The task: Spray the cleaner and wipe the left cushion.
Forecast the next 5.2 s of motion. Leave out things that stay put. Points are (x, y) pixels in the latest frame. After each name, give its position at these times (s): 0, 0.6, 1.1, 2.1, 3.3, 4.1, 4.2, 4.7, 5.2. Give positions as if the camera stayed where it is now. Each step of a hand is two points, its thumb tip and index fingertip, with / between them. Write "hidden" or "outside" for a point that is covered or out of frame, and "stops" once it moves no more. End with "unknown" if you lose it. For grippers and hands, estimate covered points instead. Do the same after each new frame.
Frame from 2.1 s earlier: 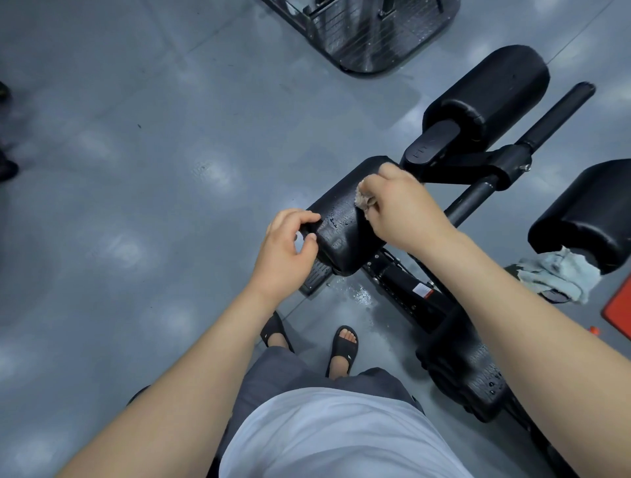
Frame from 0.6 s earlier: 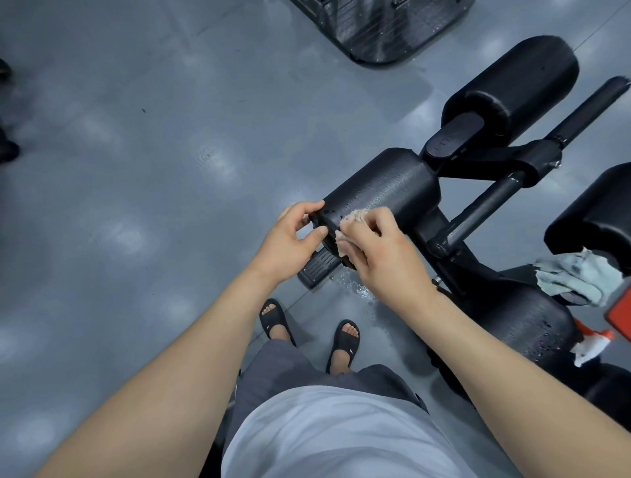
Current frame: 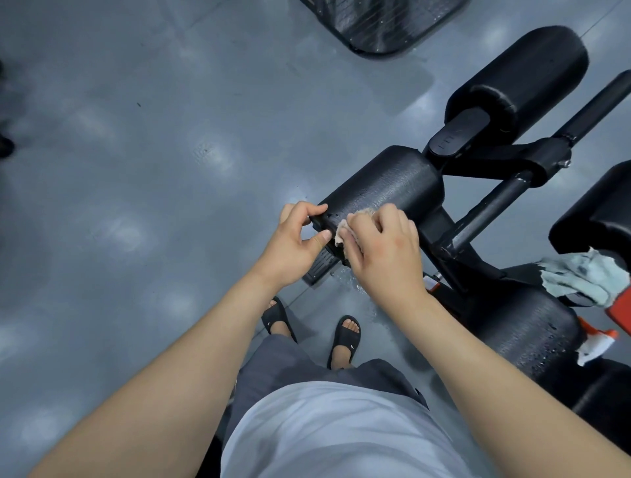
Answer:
small beige wiping cloth: (346, 228) (342, 221) (335, 219) (364, 208) (404, 159) (393, 169) (376, 194) (411, 153) (400, 173)
left hand: (326, 233)/(326, 211) (330, 237)/(323, 206) (333, 238)/(325, 208) (344, 232)/(325, 212) (358, 238)/(326, 215) (358, 237)/(325, 214) (358, 237)/(325, 214) (362, 244)/(331, 215) (368, 251)/(335, 220)
right hand: (348, 227)/(359, 229) (344, 229)/(351, 223) (341, 227)/(343, 224) (366, 199)/(370, 189) (413, 149)/(426, 150) (402, 176)/(402, 170) (389, 203)/(388, 196) (427, 149)/(413, 144) (414, 170)/(401, 157)

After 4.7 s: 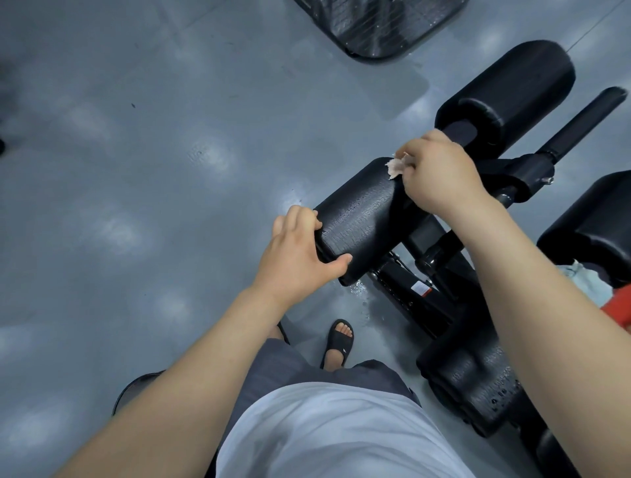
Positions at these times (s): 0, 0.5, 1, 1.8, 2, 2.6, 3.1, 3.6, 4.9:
small beige wiping cloth: (398, 166) (387, 186) (366, 199) (403, 171) (392, 172) (398, 183) (368, 200) (366, 206) (330, 247)
left hand: (349, 256)/(318, 227) (354, 264)/(322, 232) (355, 269)/(323, 237) (357, 273)/(326, 240) (356, 272)/(325, 241) (355, 272)/(326, 241) (334, 263)/(328, 241) (331, 263)/(328, 243) (294, 246)/(306, 221)
right hand: (414, 162)/(401, 157) (401, 184)/(388, 170) (367, 202)/(364, 196) (419, 173)/(400, 161) (413, 178)/(394, 166) (411, 182)/(397, 169) (374, 194)/(361, 184) (363, 213)/(362, 198) (345, 257)/(324, 241)

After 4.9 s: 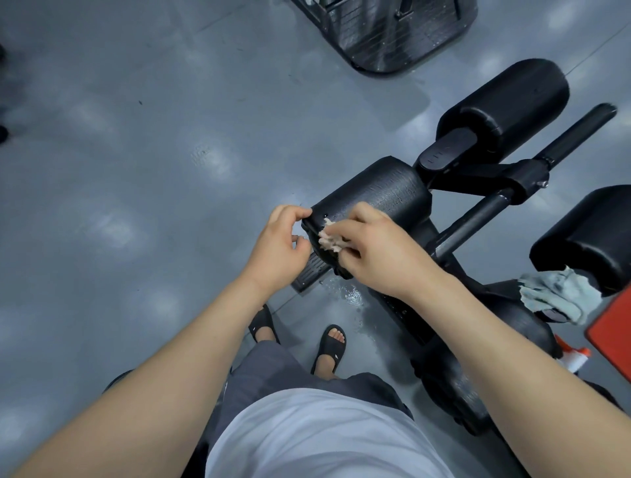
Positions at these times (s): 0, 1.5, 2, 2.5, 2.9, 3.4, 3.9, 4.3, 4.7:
small beige wiping cloth: (332, 238) (413, 170) (404, 186) (360, 216) (399, 176) (396, 179) (375, 183) (348, 195) (355, 190)
left hand: (297, 237)/(310, 213) (304, 225)/(307, 218) (304, 224)/(307, 217) (308, 226)/(309, 219) (309, 231)/(313, 224) (310, 229)/(313, 223) (305, 231)/(314, 226) (303, 232)/(316, 231) (297, 236)/(318, 231)
right hand: (346, 248)/(327, 231) (407, 166)/(414, 155) (403, 194)/(405, 174) (366, 225)/(365, 206) (404, 177)/(399, 167) (404, 170)/(398, 159) (391, 181)/(377, 174) (366, 199)/(345, 197) (379, 201)/(352, 195)

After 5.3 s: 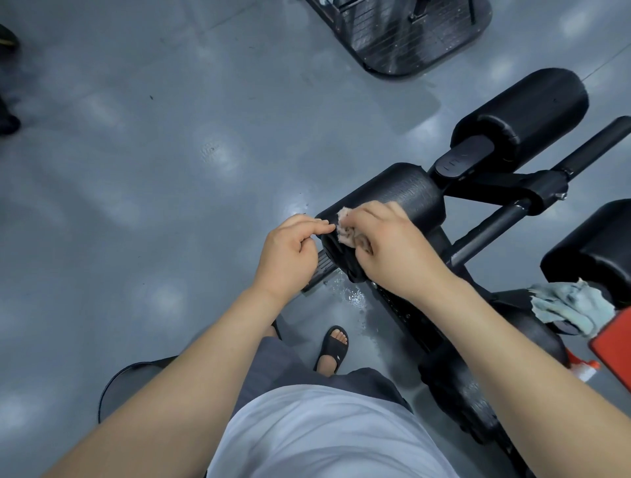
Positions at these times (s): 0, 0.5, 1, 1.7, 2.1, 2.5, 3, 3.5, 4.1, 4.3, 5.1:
small beige wiping cloth: (348, 228) (355, 253) (346, 234) (341, 244) (340, 239) (347, 228) (355, 225) (337, 230) (367, 198) (370, 198) (371, 194)
left hand: (298, 239)/(330, 229) (328, 235)/(335, 234) (321, 223)/(322, 222) (322, 222)/(323, 221) (320, 220)/(323, 220) (311, 224)/(323, 219) (302, 235)/(326, 223) (301, 242)/(324, 217) (305, 233)/(320, 213) (322, 221)/(335, 208) (354, 219)/(333, 216)
right hand: (367, 244)/(345, 225) (366, 271)/(359, 255) (361, 246)/(346, 230) (355, 263)/(338, 246) (354, 251)/(342, 239) (358, 235)/(352, 222) (367, 234)/(362, 222) (344, 238)/(340, 229) (376, 196)/(377, 187) (371, 203)/(376, 194) (377, 208)/(375, 198)

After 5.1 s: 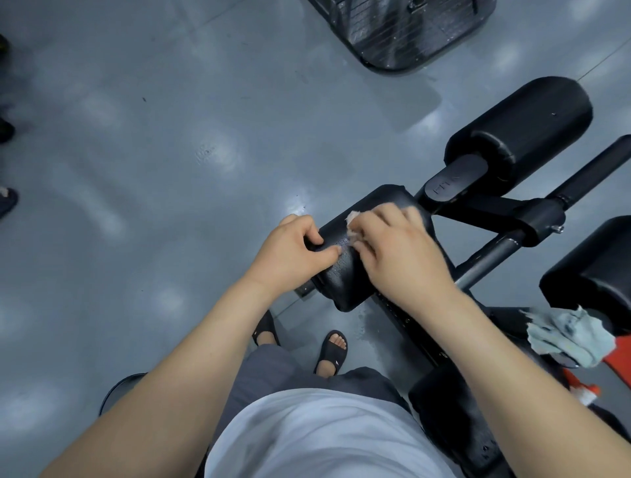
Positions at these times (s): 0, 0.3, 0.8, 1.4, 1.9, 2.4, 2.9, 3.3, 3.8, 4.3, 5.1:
small beige wiping cloth: (354, 226) (403, 198) (402, 200) (352, 242) (362, 246) (330, 267) (348, 253) (366, 229) (362, 223) (364, 232) (396, 216)
left hand: (337, 250)/(315, 247) (338, 251)/(316, 248) (338, 250)/(316, 246) (319, 246)/(315, 252) (319, 247)/(316, 253) (304, 258)/(325, 257) (303, 257)/(323, 258) (313, 262)/(332, 271) (313, 265)/(332, 276) (314, 264)/(332, 275) (323, 240)/(344, 226)
right hand: (360, 241)/(358, 230) (397, 205)/(399, 188) (405, 203)/(407, 179) (358, 253)/(358, 239) (357, 260)/(359, 218) (341, 265)/(341, 249) (350, 256)/(357, 242) (371, 234)/(378, 224) (375, 232)/(374, 222) (380, 239)/(370, 227) (408, 228)/(406, 213)

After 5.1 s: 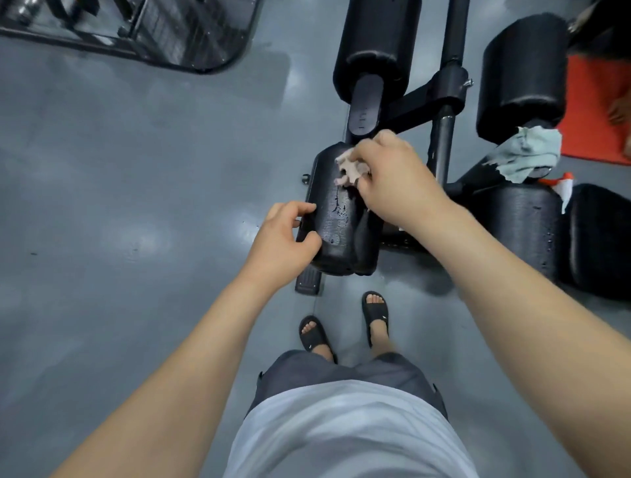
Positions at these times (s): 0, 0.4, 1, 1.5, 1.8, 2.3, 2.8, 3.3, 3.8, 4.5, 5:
small beige wiping cloth: (350, 169) (336, 210) (332, 216) (334, 229) (343, 205) (352, 249) (348, 234) (339, 254) (342, 179) (335, 192) (345, 174)
left hand: (313, 233)/(318, 210) (313, 234)/(315, 212) (311, 234)/(315, 212) (308, 231)/(315, 211) (308, 230)/(316, 210) (310, 232)/(317, 214) (315, 235)/(330, 215) (303, 243)/(317, 219) (301, 247)/(316, 222) (303, 250)/(318, 224) (307, 257)/(328, 225)
right hand: (367, 170)/(355, 160) (352, 222)/(338, 207) (347, 226)/(336, 210) (341, 241)/(332, 233) (348, 221)/(341, 211) (358, 273)/(352, 264) (363, 261)/(344, 247) (355, 275)/(337, 257) (358, 204)/(349, 175) (360, 219)/(338, 190) (367, 198)/(345, 173)

